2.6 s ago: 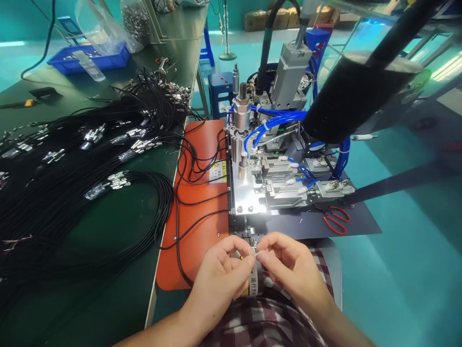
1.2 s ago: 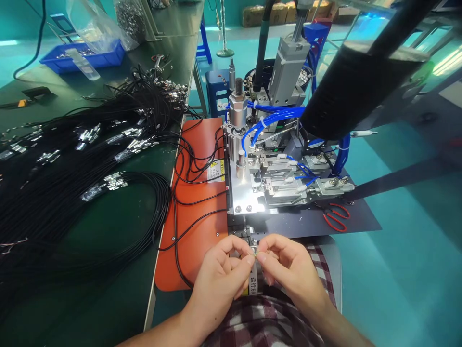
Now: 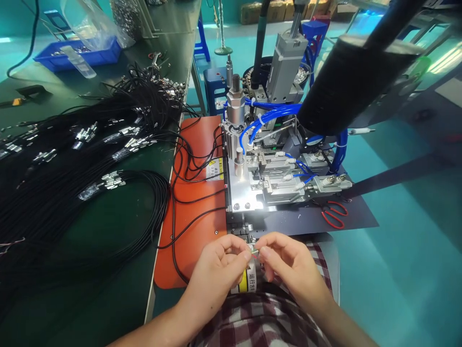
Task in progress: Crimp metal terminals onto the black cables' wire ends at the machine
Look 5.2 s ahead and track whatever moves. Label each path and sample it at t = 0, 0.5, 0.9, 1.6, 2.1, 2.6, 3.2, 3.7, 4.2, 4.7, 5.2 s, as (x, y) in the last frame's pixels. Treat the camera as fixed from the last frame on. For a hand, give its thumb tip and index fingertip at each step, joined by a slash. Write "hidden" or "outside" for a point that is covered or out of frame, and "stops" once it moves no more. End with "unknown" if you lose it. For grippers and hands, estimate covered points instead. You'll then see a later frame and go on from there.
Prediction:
black cable with colored wire ends: (254, 253) (253, 253) (253, 257) (251, 252) (252, 252) (254, 254) (255, 250) (248, 225) stops
left hand: (255, 249)/(248, 258) (253, 250)/(250, 258) (252, 251)/(249, 259) (255, 250)/(246, 259) (254, 250)/(246, 259) (255, 249)/(248, 260) (251, 253)/(253, 252) (229, 231)/(247, 225) stops
right hand: (256, 247)/(256, 254) (252, 254)/(257, 259) (256, 257)/(258, 268) (251, 253)/(255, 259) (252, 251)/(255, 262) (258, 251)/(255, 255) (258, 242)/(262, 254) (253, 221)/(257, 231) (252, 219)/(255, 227) stops

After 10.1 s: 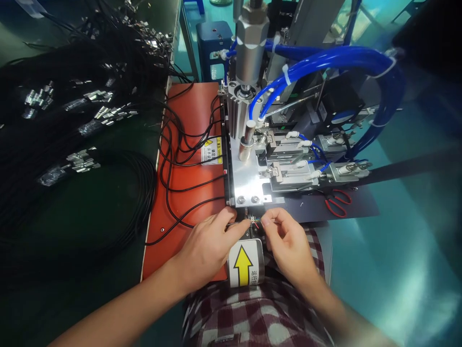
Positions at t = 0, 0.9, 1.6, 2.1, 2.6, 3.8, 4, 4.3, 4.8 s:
right hand: (265, 218)/(262, 224) (261, 220)/(259, 226) (259, 220)/(260, 226) (259, 219)/(258, 225) (255, 217)/(258, 226) (259, 228)/(258, 236) (262, 223)/(262, 232) (261, 214)/(259, 222) (257, 216)/(257, 224)

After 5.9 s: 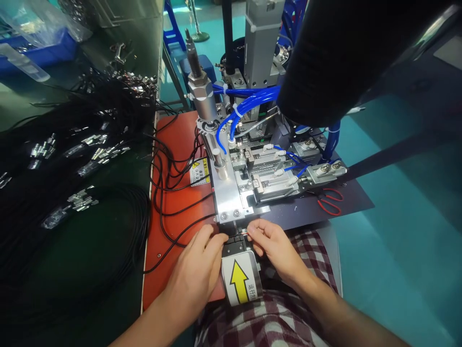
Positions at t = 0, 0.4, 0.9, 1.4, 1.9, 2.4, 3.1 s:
black cable with colored wire ends: (235, 236) (236, 236) (238, 234) (242, 232) (241, 230) (240, 230) (182, 199)
left hand: (218, 244)/(229, 240) (211, 251)/(226, 247) (222, 252)/(236, 238) (230, 251)/(243, 235) (227, 250)/(242, 235) (228, 248)/(242, 235) (198, 270)/(205, 243)
right hand: (246, 224)/(249, 236) (246, 226)/(250, 236) (250, 222)/(248, 233) (252, 223)/(249, 234) (247, 223)/(251, 235) (247, 224)/(250, 237) (265, 240)/(268, 256)

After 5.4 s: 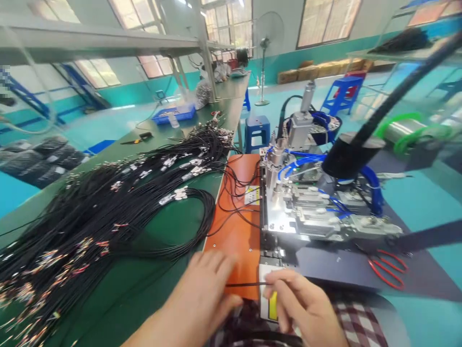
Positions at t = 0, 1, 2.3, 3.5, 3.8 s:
black cable with colored wire ends: (244, 284) (292, 267) (292, 270) (290, 276) (290, 275)
left hand: (239, 288)/(245, 267) (292, 268)/(293, 263) (295, 275)/(294, 270) (288, 278)/(283, 286) (296, 278)/(294, 278)
right hand: (270, 282)/(261, 287) (296, 269)/(299, 281) (293, 266)/(295, 277) (291, 279)/(296, 284) (295, 275)/(294, 285)

